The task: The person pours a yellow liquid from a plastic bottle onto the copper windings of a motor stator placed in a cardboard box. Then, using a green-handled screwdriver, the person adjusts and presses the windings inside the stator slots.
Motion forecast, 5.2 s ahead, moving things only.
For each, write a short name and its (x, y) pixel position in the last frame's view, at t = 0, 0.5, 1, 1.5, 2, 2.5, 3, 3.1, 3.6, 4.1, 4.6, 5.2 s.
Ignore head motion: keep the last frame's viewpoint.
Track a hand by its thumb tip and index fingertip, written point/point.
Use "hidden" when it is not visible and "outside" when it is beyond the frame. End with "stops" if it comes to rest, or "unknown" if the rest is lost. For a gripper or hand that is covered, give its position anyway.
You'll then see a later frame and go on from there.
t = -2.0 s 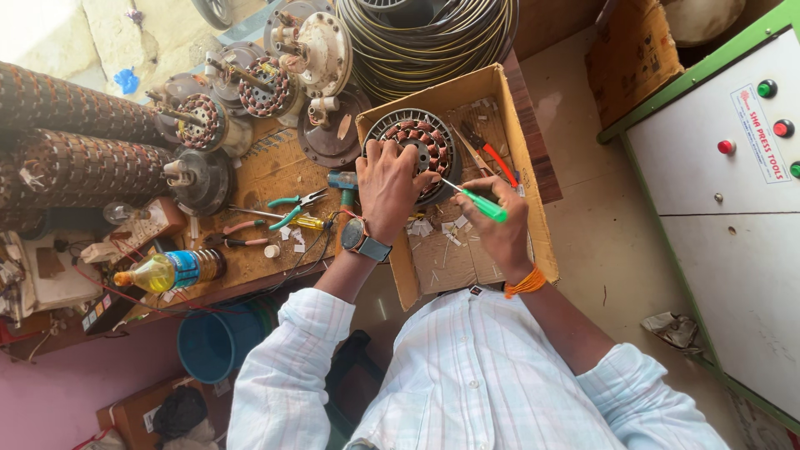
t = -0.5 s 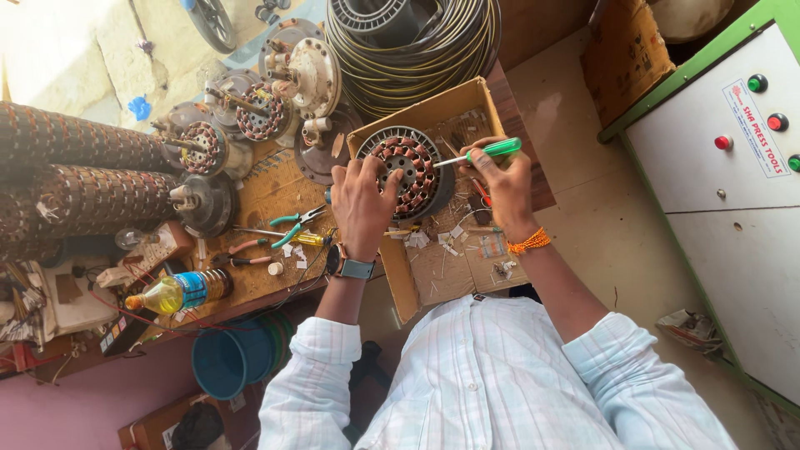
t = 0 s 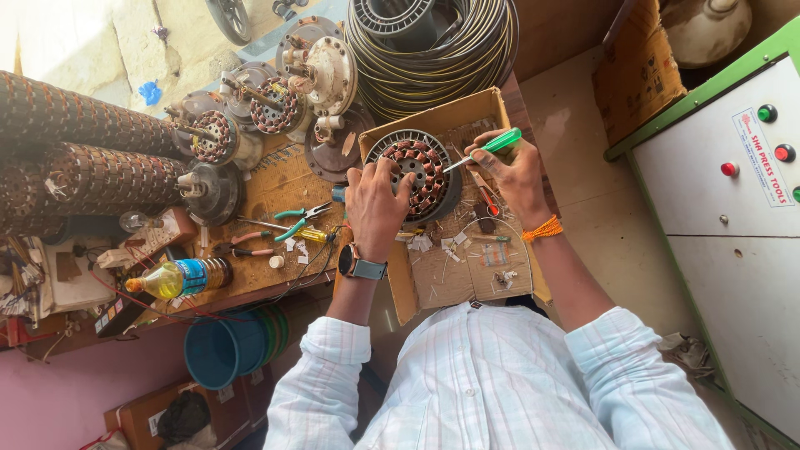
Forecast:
green-handled screwdriver: (488, 148) (493, 146) (480, 144) (479, 153) (496, 166) (484, 174) (471, 193) (473, 193) (494, 160) (504, 187) stops
left hand: (413, 175)/(395, 172) (413, 176)/(395, 173) (411, 179)/(395, 177) (412, 179)/(397, 179) (414, 180)/(400, 179) (414, 180)/(400, 178) (417, 179)/(400, 179) (418, 178)/(402, 177) (416, 179)/(400, 173) (423, 185)/(412, 172) (441, 194)/(432, 171) (442, 194)/(432, 173)
right hand: (476, 151)/(478, 141) (485, 149)/(484, 139) (463, 152)/(468, 137) (458, 159)/(462, 152) (482, 165)/(485, 162) (464, 175)/(471, 169) (455, 188)/(465, 184) (459, 187)/(469, 183) (482, 163)/(484, 156) (492, 186)/(496, 178) (497, 190)/(503, 180) (498, 187)/(503, 178)

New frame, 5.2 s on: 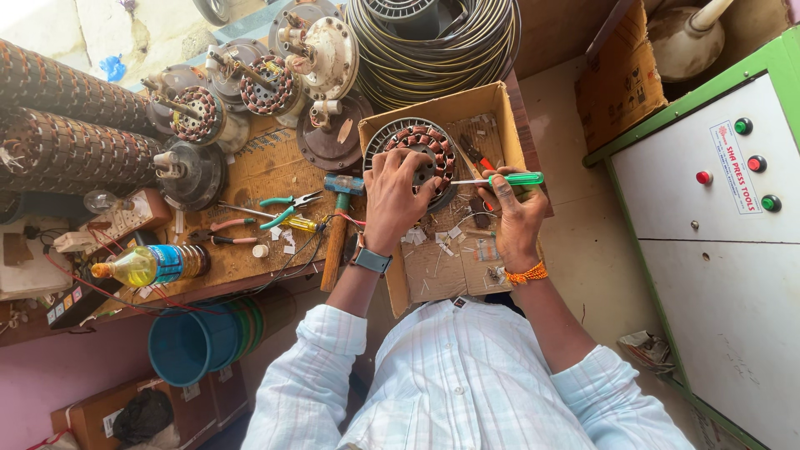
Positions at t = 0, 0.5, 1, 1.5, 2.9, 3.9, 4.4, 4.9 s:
green-handled screwdriver: (504, 180) (489, 163) (468, 203) (491, 187) (552, 182) (561, 174) (565, 180) (545, 194)
left hand: (440, 183)/(430, 161) (440, 181)/(420, 129) (441, 183)/(415, 127) (451, 187)/(419, 131) (437, 176)/(426, 131) (410, 154)/(390, 173) (410, 165)/(390, 175) (424, 212)/(414, 189)
right hand: (495, 178)/(500, 169) (473, 165)/(481, 155) (453, 196)/(467, 190) (471, 185)/(478, 181) (544, 173)/(544, 173) (550, 170)/(551, 166) (554, 174)/(556, 172) (534, 189)/(536, 188)

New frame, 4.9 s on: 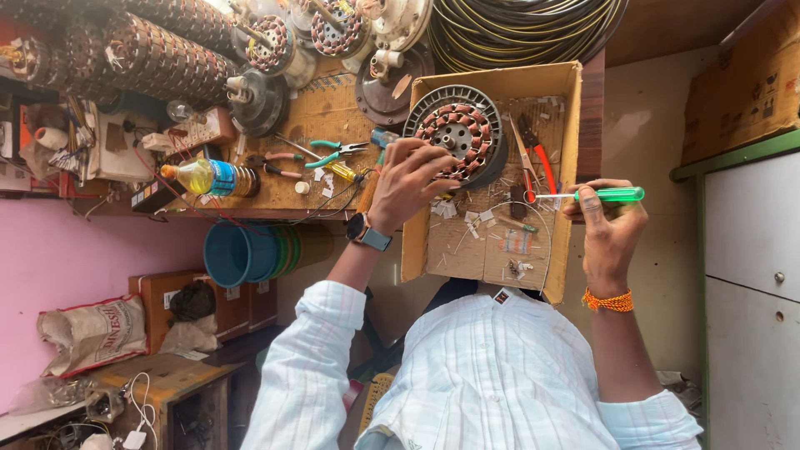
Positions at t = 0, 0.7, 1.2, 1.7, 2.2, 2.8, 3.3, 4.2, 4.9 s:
green-handled screwdriver: (594, 195) (607, 212) (622, 217) (636, 222) (631, 224) (643, 225) (646, 224) (661, 228) (645, 226)
motor stator with copper windings: (454, 140) (454, 136) (453, 126) (452, 131) (455, 130) (450, 126) (453, 125) (439, 131) (451, 130)
left hand: (456, 187)/(451, 161) (449, 179)/(469, 153) (443, 177)/(468, 157) (447, 176)/(449, 147) (443, 176)/(459, 163) (470, 164)/(463, 117) (468, 156)/(481, 133) (441, 129)/(418, 135) (459, 174)/(460, 144)
right hand: (583, 187)/(585, 186) (597, 205)/(599, 204) (614, 207)/(615, 205) (627, 211)/(630, 211) (622, 214)/(624, 215) (635, 215)/(635, 215) (638, 213)/(639, 215) (653, 217)/(653, 217) (637, 217)/(638, 215)

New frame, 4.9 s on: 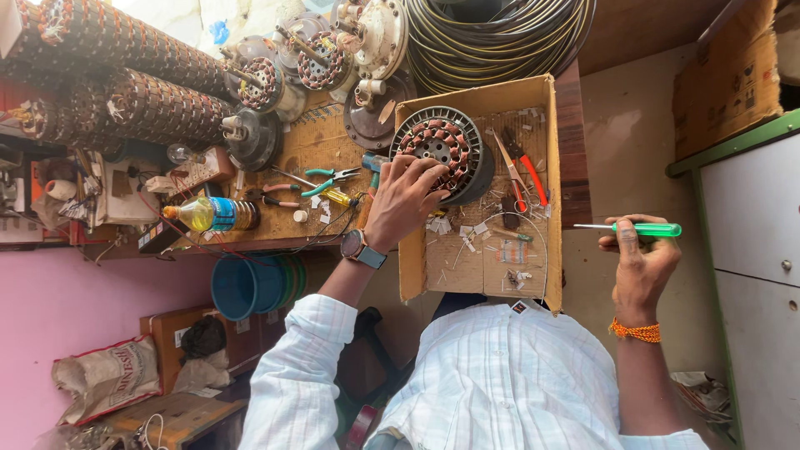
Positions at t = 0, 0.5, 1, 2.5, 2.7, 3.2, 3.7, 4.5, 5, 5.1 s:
green-handled screwdriver: (632, 229) (635, 230) (629, 226) (648, 221) (647, 217) (511, 144) (495, 138) (574, 152) (611, 170) (638, 172)
left hand: (447, 194)/(445, 166) (437, 187)/(435, 148) (446, 187)/(426, 156) (428, 149)/(408, 119) (426, 145)/(415, 129) (446, 156)/(426, 134) (455, 157)/(428, 116) (431, 147)/(410, 135) (434, 145)/(420, 146) (433, 135)/(416, 136)
right hand: (623, 221)/(625, 219) (627, 221)/(628, 221) (620, 218)/(621, 218) (639, 214)/(639, 214) (638, 206)/(637, 206) (498, 136)/(499, 137) (471, 142)/(482, 134) (562, 143)/(562, 144) (601, 160)/(600, 160) (630, 157)/(624, 158)

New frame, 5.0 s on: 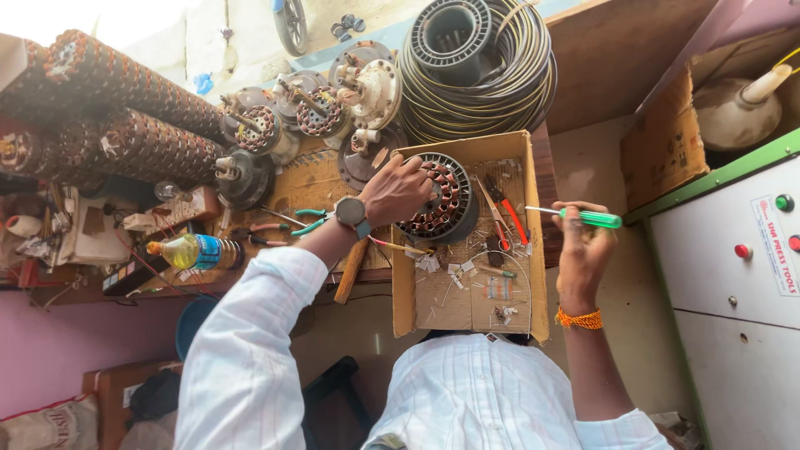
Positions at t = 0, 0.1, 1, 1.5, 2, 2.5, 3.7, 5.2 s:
green-handled screwdriver: (578, 216) (599, 218) (435, 236) (396, 199) (418, 210) (586, 263) (632, 267) (623, 269)
motor stator with copper windings: (429, 196) (424, 184) (386, 249) (375, 222) (393, 226) (413, 207) (430, 195) (430, 195)
left hand: (425, 189)/(413, 189) (425, 180)/(410, 180) (391, 229)/(404, 245) (292, 263)/(304, 265) (270, 273)/(284, 275) (386, 179)/(377, 163) (406, 182)/(392, 141) (411, 178)/(410, 132)
right hand: (569, 208)/(568, 207) (593, 206)/(588, 207) (395, 247)/(400, 221) (369, 205)/(389, 195) (391, 213)/(416, 198) (576, 255)/(573, 254) (628, 256)/(617, 253) (618, 255)/(608, 256)

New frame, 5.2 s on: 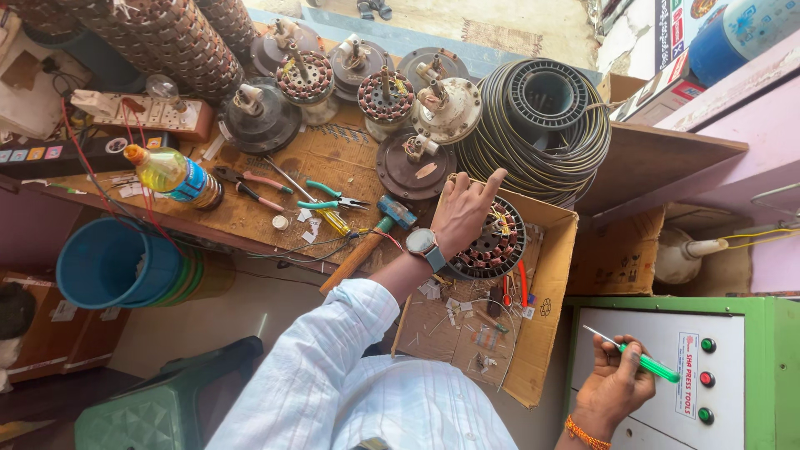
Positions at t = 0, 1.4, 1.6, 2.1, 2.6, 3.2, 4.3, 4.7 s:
green-handled screwdriver: (635, 356) (668, 381) (666, 375) (674, 382) (670, 389) (675, 398) (611, 311) (569, 248)
left hand: (473, 204)/(500, 164) (498, 213)/(528, 177) (501, 212)/(537, 177) (485, 203)/(527, 189) (495, 216)/(551, 193) (493, 206)/(548, 205) (507, 223)/(567, 207) (501, 216)/(550, 214)
right hand: (635, 343)/(624, 340) (666, 367)/(656, 362) (664, 364)/(653, 357) (673, 371)/(661, 365) (670, 378)/(659, 372) (671, 386)/(658, 381) (610, 304)/(596, 296) (567, 240)/(559, 235)

